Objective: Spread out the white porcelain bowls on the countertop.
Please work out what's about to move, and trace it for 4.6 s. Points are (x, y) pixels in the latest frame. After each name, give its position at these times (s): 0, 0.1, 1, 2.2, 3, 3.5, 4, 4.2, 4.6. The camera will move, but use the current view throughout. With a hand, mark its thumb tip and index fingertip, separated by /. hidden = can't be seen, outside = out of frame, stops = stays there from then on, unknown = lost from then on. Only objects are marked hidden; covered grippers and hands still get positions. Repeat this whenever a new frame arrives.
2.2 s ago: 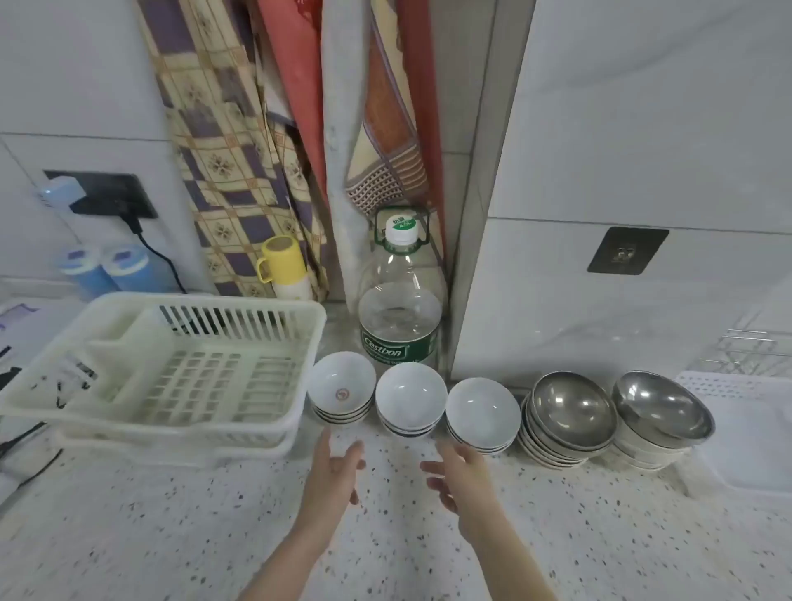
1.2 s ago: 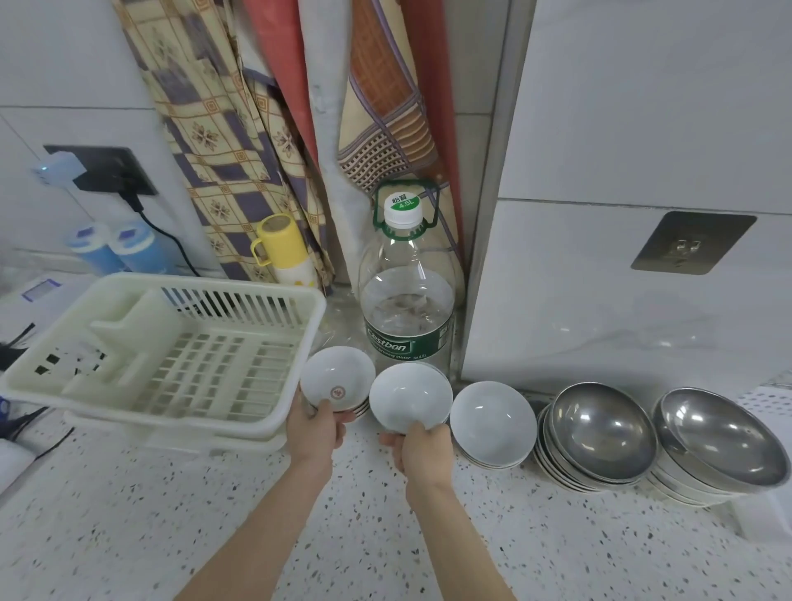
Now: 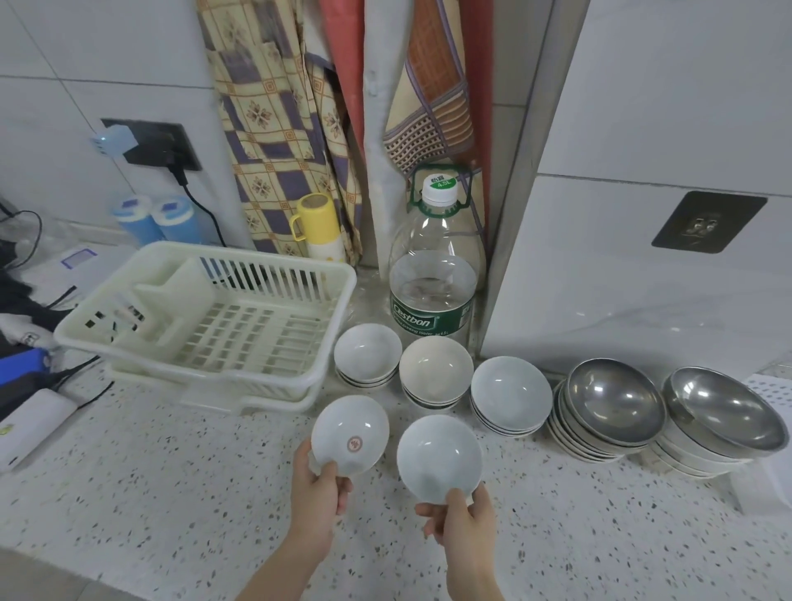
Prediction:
white porcelain bowl: (439, 459) (436, 457) (427, 450) (414, 450) stops
small white porcelain bowl: (368, 352) (368, 352) (368, 352) (367, 350) (367, 354) (369, 391) (271, 449) (263, 464) (279, 500)
cream porcelain bowl: (436, 368) (436, 368) (436, 368) (435, 366) (436, 372) (458, 387) (388, 415) (380, 436) (377, 514)
left hand: (330, 466)/(323, 433) (329, 465)/(323, 431) (332, 448)/(320, 421) (358, 371)/(360, 368) (356, 383)/(349, 351) (356, 422)/(349, 377) (249, 485)/(251, 435) (234, 494)/(244, 442) (245, 529)/(264, 472)
right hand: (453, 497)/(451, 469) (451, 495)/(450, 468) (441, 489)/(437, 462) (443, 388)/(434, 399) (446, 409)/(438, 401) (467, 441)/(463, 451) (397, 474)/(391, 482) (391, 493)/(379, 506) (389, 577)/(374, 583)

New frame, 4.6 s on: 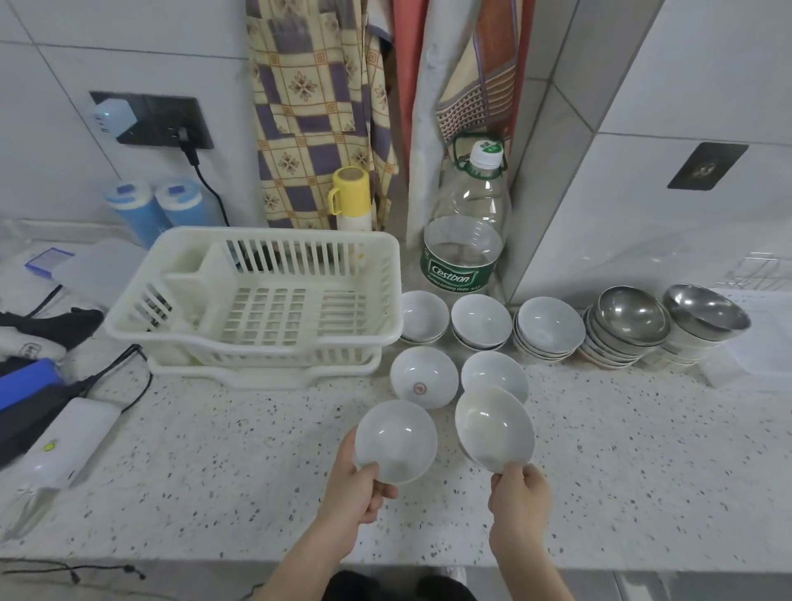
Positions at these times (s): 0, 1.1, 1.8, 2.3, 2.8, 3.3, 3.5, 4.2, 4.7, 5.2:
small white porcelain bowl: (396, 441) (305, 431) (269, 414) (265, 411) (262, 407) (264, 403) stops
cream porcelain bowl: (495, 427) (410, 427) (354, 410) (351, 411) (341, 406) stops
left hand: (371, 472)/(370, 423) (293, 463)/(289, 422) (253, 443)/(250, 403) (251, 436)/(245, 401) (264, 439)/(238, 402) (265, 432)/(230, 401) (267, 430)/(231, 399) (263, 431)/(259, 443) (426, 357)/(426, 361) (412, 333)/(416, 332)
right hand: (510, 475)/(504, 480) (436, 456)/(424, 448) (377, 436)/(371, 421) (372, 436)/(370, 419) (344, 432)/(349, 419) (343, 438)/(360, 426) (343, 438)/(359, 422) (406, 433)/(402, 430) (517, 353)/(511, 355) (498, 344)/(486, 352)

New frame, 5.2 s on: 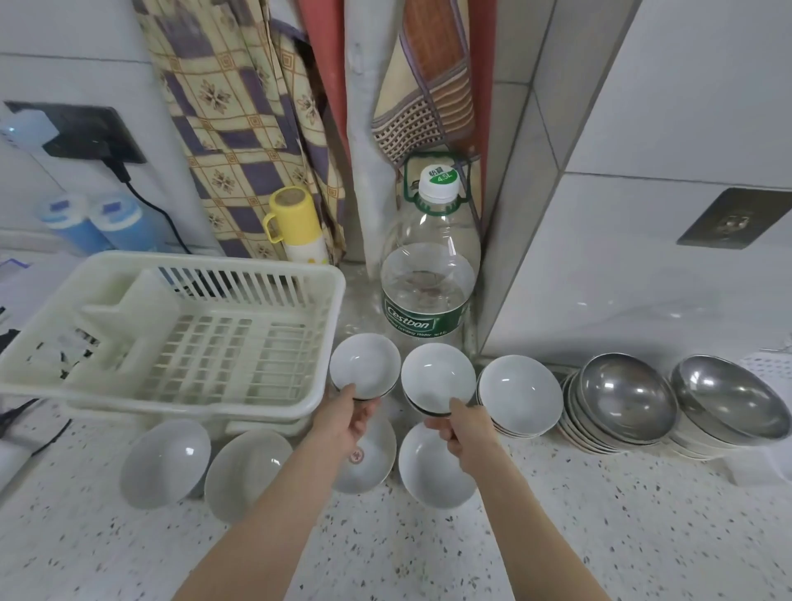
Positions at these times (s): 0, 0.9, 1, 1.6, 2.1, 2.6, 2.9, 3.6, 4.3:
white porcelain bowl: (365, 364) (365, 366) (364, 364) (363, 426) (348, 565) (337, 563) (337, 551) (334, 551) (327, 548)
white porcelain bowl: (438, 377) (438, 376) (436, 372) (480, 413) (455, 572) (449, 576) (441, 569) (431, 561) (435, 562)
left hand: (353, 387)/(355, 389) (354, 397)/(353, 378) (354, 396)/(358, 380) (348, 458)/(334, 414) (324, 595)/(310, 540) (310, 590)/(298, 535) (309, 582)/(296, 533) (312, 575)/(303, 529) outside/(303, 578)
right hand: (454, 410)/(438, 419) (443, 411)/(444, 397) (442, 408)/(444, 394) (487, 467)/(480, 435) outside/(473, 569) outside/(467, 574) outside/(459, 563) (445, 596)/(448, 570) outside/(459, 595)

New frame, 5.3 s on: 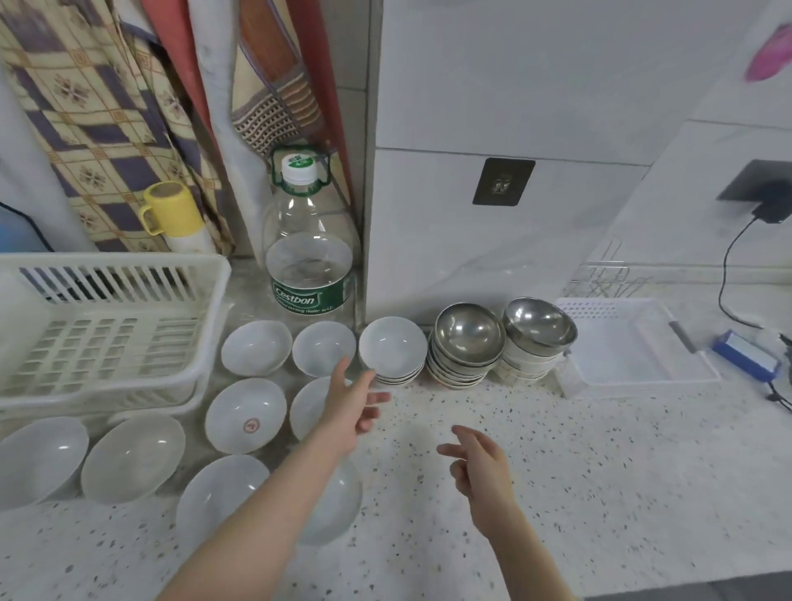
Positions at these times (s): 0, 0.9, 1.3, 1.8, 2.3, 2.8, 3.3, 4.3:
white porcelain bowl: (392, 346) (390, 345) (345, 346) (320, 375) (309, 384) (319, 417) (312, 445) (337, 458)
off-white porcelain bowl: hidden hidden (399, 348) (392, 349) (385, 332) (411, 429) (407, 427) (404, 420)
left hand: (374, 370)/(348, 355) (364, 368)/(363, 335) (333, 381)/(323, 349) (310, 410)/(297, 380) (304, 418)/(282, 385) (310, 454)/(299, 417) (303, 480)/(282, 444) (323, 497)/(311, 456)
right hand: (457, 432)/(449, 428) (431, 393)/(423, 393) (408, 357)/(406, 386) (411, 369)/(400, 384) (405, 361)/(395, 379) (438, 454)/(432, 487) (430, 453)/(426, 482) (420, 433)/(409, 466)

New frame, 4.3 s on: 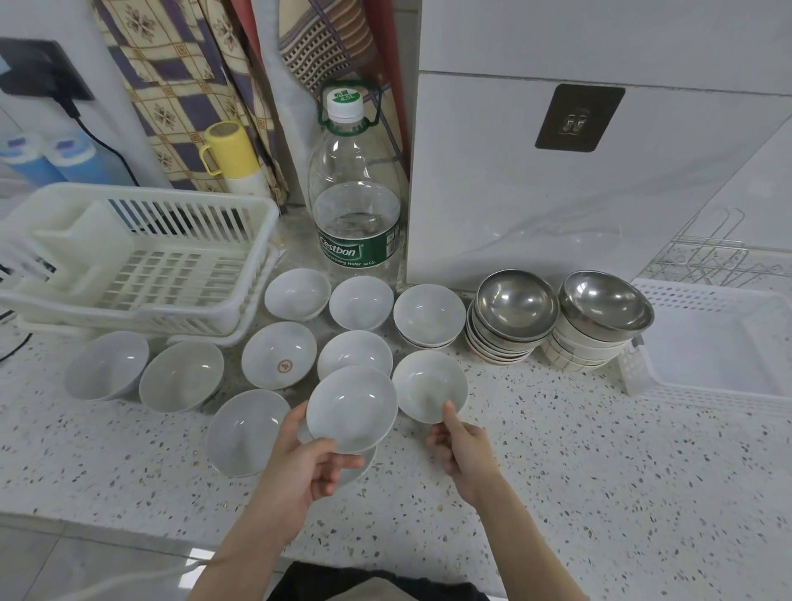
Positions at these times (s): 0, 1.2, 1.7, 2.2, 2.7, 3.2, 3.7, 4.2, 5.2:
white porcelain bowl: (351, 409) (414, 480) (423, 475) (420, 471) stops
off-white porcelain bowl: (429, 313) (429, 313) (429, 313) (429, 313) (429, 313) (429, 313) (428, 316) (426, 313) (401, 373)
stainless steel bowl: (516, 305) (516, 305) (516, 305) (516, 305) (516, 305) (516, 305) (516, 306) (516, 305) (509, 411)
left hand: (334, 444)/(327, 402) (372, 501)/(381, 440) (400, 528)/(387, 440) (405, 527)/(394, 438) (403, 463)/(403, 424) (408, 319)/(388, 311) (399, 324)/(395, 308) (395, 319)/(395, 301) (367, 400)/(367, 375)
right hand: (445, 402)/(428, 432) (445, 513)/(437, 491) (451, 507)/(456, 483) (448, 506)/(448, 481) (474, 461)/(471, 476) (549, 344)/(541, 354) (540, 334)/(535, 351) (537, 339)/(530, 347) (533, 446)/(526, 437)

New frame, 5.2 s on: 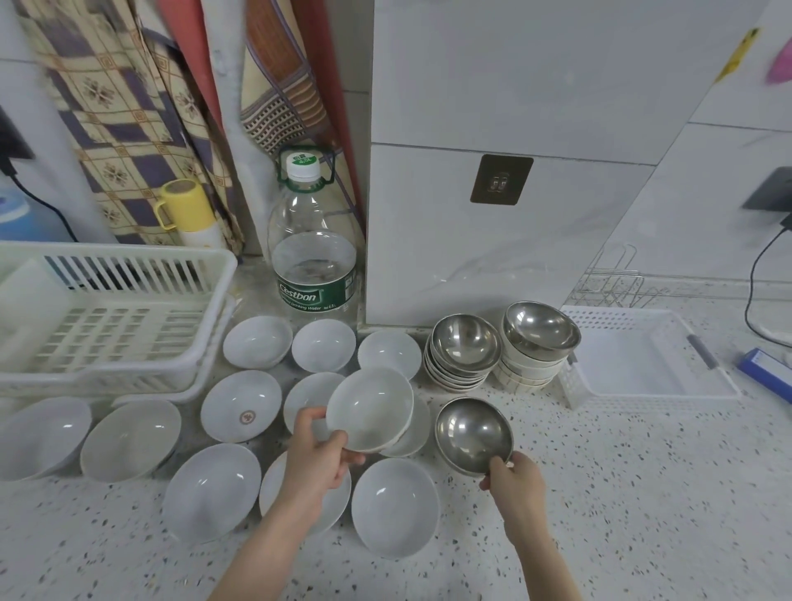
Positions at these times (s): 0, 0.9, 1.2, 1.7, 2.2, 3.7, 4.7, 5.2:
off-white porcelain bowl: (370, 409) (442, 500) (475, 527) (495, 517) (485, 519) stops
stainless steel bowl: (465, 343) (465, 343) (465, 343) (465, 343) (465, 343) (465, 343) (385, 380) (385, 399)
left hand: (338, 440)/(337, 415) (395, 502)/(407, 479) (446, 521)/(442, 493) (504, 572)/(461, 477) (480, 568)/(445, 468) (444, 356)/(428, 333) (374, 404)/(368, 396) (372, 422)/(362, 411)
right hand: (497, 466)/(490, 458) (484, 512)/(465, 527) (499, 577)/(491, 579) (524, 555)/(512, 544) (508, 555)/(496, 529) (531, 389)/(509, 406) (478, 369)/(476, 372) (484, 361)/(478, 361)

